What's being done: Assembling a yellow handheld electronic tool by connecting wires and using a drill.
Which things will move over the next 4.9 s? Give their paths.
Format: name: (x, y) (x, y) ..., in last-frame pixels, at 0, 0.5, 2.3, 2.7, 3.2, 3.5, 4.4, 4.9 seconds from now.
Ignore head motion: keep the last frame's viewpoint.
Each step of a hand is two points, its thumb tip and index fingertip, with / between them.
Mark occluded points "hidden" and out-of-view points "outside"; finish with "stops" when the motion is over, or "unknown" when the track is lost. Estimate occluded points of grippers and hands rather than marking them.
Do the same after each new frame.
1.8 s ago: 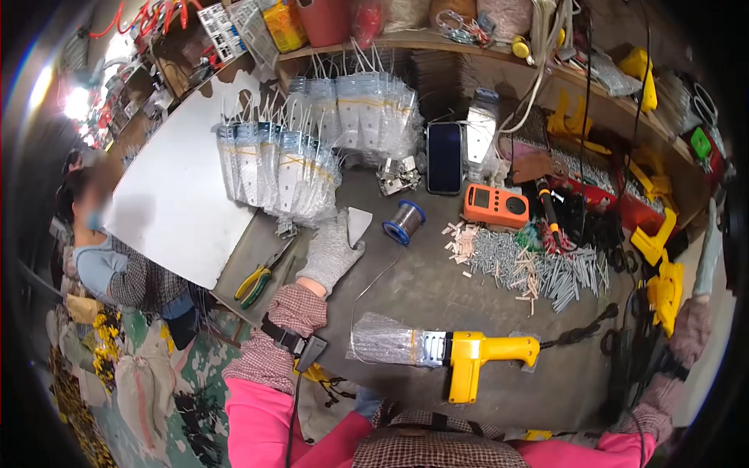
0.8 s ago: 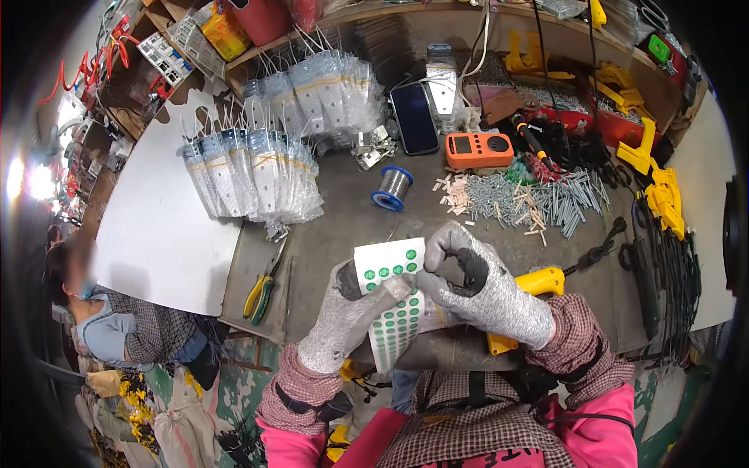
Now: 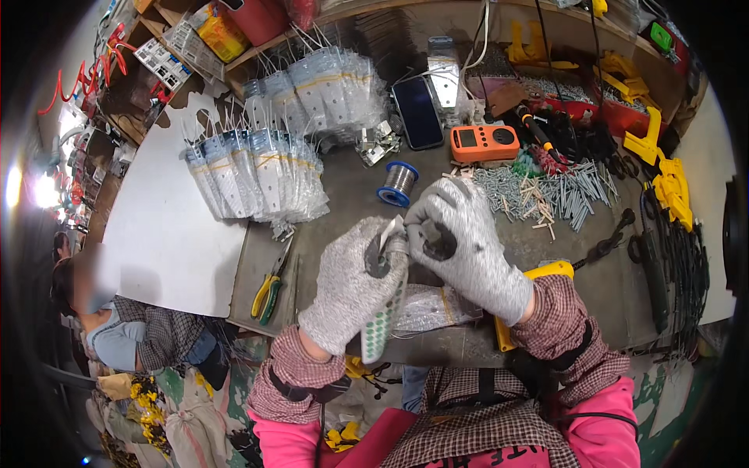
assembled yellow tool with cord: (506, 328) (506, 328) (510, 352) (365, 399) hidden hidden hidden hidden
sheet of green stickers: (382, 307) (391, 280) (348, 219) stops
left hand: (399, 245)/(391, 227) (397, 231)/(397, 217) (619, 328)/(628, 248) (372, 396)/(376, 388) (386, 364)/(380, 362) (382, 402)/(399, 391) (488, 330)/(499, 293) (528, 302)/(542, 276)

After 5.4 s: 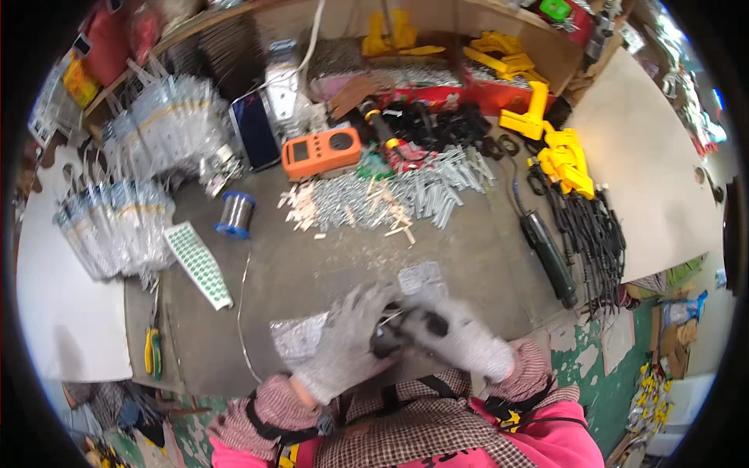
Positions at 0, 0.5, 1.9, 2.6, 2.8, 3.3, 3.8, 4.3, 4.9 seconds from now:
bubble-wrapped metal heating element: (314, 336) (320, 335) (360, 340) (360, 340) (360, 340) (360, 340) (360, 340) (304, 345) (289, 342)
black plastic ring collar: (389, 335) (383, 353) (372, 334) stops
yellow plastic tool housing: (527, 121) (527, 121) (527, 121) (527, 121) (527, 121) (408, 313) (411, 312) (434, 284) (411, 310)
left hand: (402, 343)/(396, 297) (398, 358)/(388, 329) (421, 230)/(434, 222) (426, 181)/(432, 176) (428, 173)/(431, 160) (428, 277)/(423, 260) (400, 318)/(417, 295) (371, 357)/(370, 299) (371, 356)/(368, 308)
right hand: (416, 316)/(416, 292) (478, 136)/(479, 121) (471, 156)/(470, 145) (465, 181)/(468, 171) (477, 189)/(473, 173) (448, 315)/(436, 309) (438, 316)/(428, 307) (460, 313)/(458, 289) (430, 333)/(431, 304)

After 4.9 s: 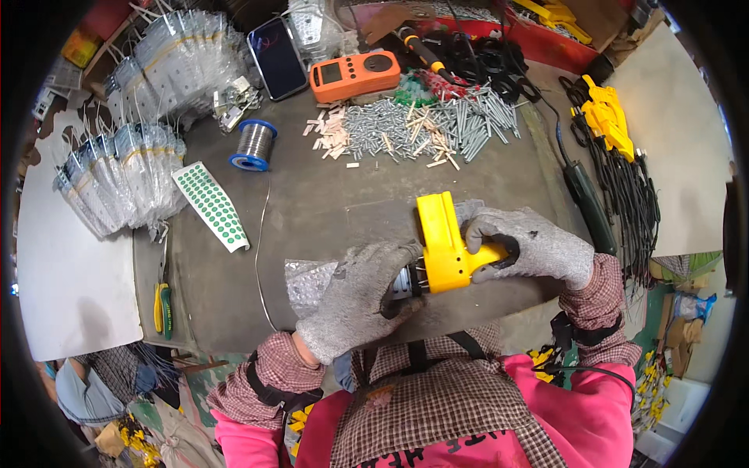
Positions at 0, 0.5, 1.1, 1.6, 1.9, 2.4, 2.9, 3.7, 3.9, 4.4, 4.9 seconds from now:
bubble-wrapped metal heating element: (325, 284) (316, 279) (323, 277) (324, 274) (318, 277) (316, 276) (315, 277) (310, 281) stops
black plastic ring collar: (415, 277) (400, 271) stops
yellow plastic tool housing: (451, 256) (433, 247) (437, 247) (427, 252) (431, 251) (430, 254) (422, 254) (428, 249) stops
dark green electric screwdriver: (589, 208) (577, 192) (548, 200) (539, 222) (540, 218) (535, 218) (532, 214) (541, 201) (538, 205) stops
left hand: (413, 304)/(414, 248) (409, 297)/(399, 244) (410, 295)/(400, 243) (410, 296)/(400, 242) (412, 296)/(400, 247) (413, 296)/(402, 248) (408, 297)/(396, 246) (408, 294)/(397, 242) stops
right hand: (481, 280)/(483, 247) (535, 195)/(544, 170) (607, 195)/(580, 162) (591, 199)/(575, 184) (591, 194)/(575, 181) (583, 190)/(564, 177) (585, 188)/(563, 173) (597, 199)/(559, 155) (582, 188)/(554, 171) (572, 195)/(549, 171) (574, 202)/(560, 178)

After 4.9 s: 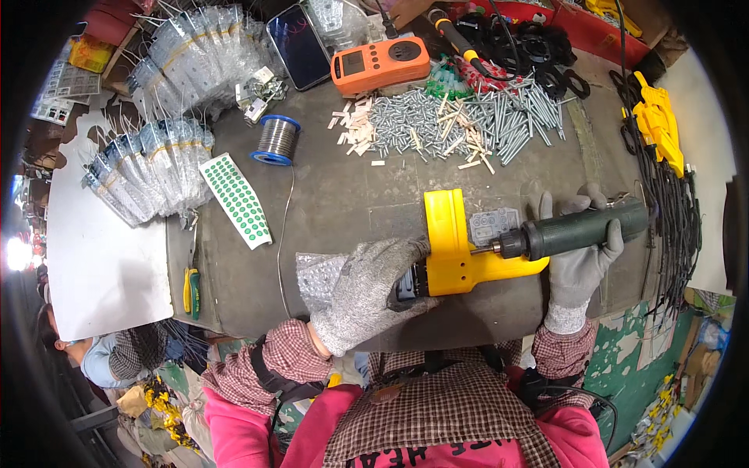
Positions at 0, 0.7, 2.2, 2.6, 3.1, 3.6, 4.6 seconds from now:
bubble-wrapped metal heating element: (330, 278) (326, 281) (334, 267) (336, 269) (342, 262) (368, 268) (368, 268)
black plastic ring collar: (420, 278) (417, 282) (422, 276) (422, 282) (433, 270) (427, 274) (418, 280)
yellow plastic tool housing: (455, 259) (453, 256) (467, 260) (485, 248) (477, 254) (470, 232) (470, 232)
dark green electric screwdriver: (576, 230) (576, 234) (626, 194) (649, 210) stops
left hand: (432, 300)/(425, 244) (429, 303)/(424, 251) (434, 305)/(430, 254) (433, 305)/(436, 239) (437, 300)/(450, 251) unknown
right hand: (616, 227)/(605, 195) (619, 229)/(608, 210) (613, 199)/(634, 169) (507, 279)/(501, 218) (539, 227)/(539, 219) (490, 176)/(478, 139) (578, 175)/(577, 161)

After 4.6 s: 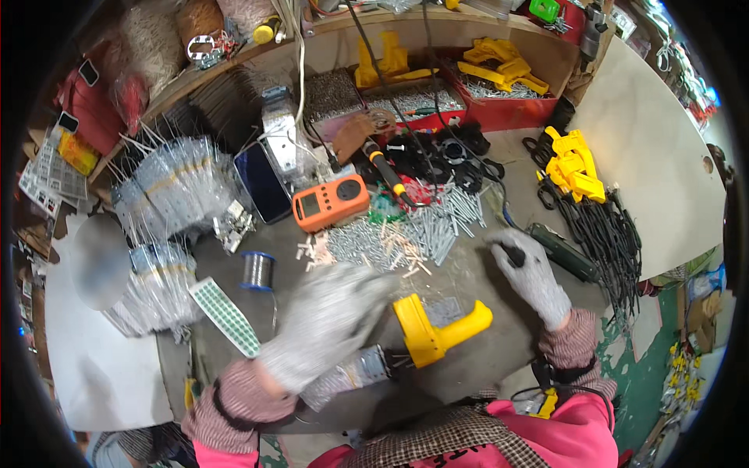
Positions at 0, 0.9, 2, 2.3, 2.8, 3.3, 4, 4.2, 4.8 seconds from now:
bubble-wrapped metal heating element: (349, 374) (349, 374) (349, 374) (349, 374) (312, 371) (318, 368) (319, 372) (319, 375) (312, 377)
yellow plastic tool housing: (431, 336) (450, 340) (428, 345) (435, 342) (420, 342) (426, 342) (400, 346) (408, 344) (407, 341)
dark green electric screwdriver: (563, 253) (547, 243) (513, 293) (510, 293) (526, 262) (511, 287) (511, 287) (517, 263) (499, 292)
left hand: (380, 305)/(388, 283) (438, 319)/(459, 287) (431, 327)/(444, 298) (430, 345)/(443, 317) (396, 388)/(377, 330) (395, 380)/(385, 341) stops
right hand: (495, 252)/(491, 242) (549, 250)/(556, 222) (520, 260)/(497, 242) (517, 259)/(494, 242) (529, 263)/(531, 232) (461, 347)/(442, 325) (430, 352)/(430, 327) (518, 268)/(533, 243) (546, 266)/(531, 256)

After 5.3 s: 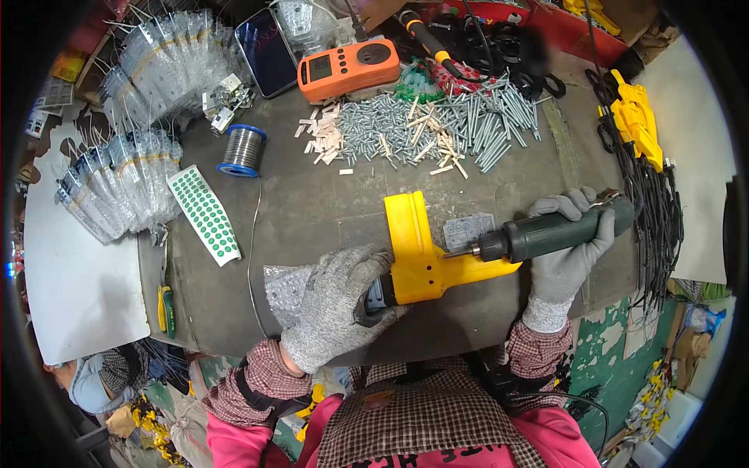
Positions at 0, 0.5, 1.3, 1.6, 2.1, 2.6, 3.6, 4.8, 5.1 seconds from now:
bubble-wrapped metal heating element: (297, 292) (296, 292) (296, 290) (295, 288) (296, 287) (289, 287) (292, 289) (288, 280) (287, 281)
black plastic ring collar: (387, 289) (390, 289) (394, 287) (393, 284) (391, 284) (382, 274) stops
dark green electric screwdriver: (555, 230) (552, 229) (552, 227) (552, 228) (546, 218) (565, 243) (552, 257) hidden hidden
left hand: (398, 310)/(387, 257) (397, 309)/(390, 259) (401, 311)/(395, 257) (406, 306)/(392, 250) (401, 305)/(393, 252) (393, 304)/(376, 236) (394, 306)/(378, 243) (368, 293)/(381, 248) (371, 293)/(381, 248)
right hand: (610, 213)/(594, 199) (610, 213)/(593, 197) (614, 212)/(597, 200) (616, 215)/(597, 202) (608, 198)/(587, 184) (628, 239)/(612, 209) (622, 253)/(596, 235) (456, 68)/(467, 64) (462, 70)/(463, 67)

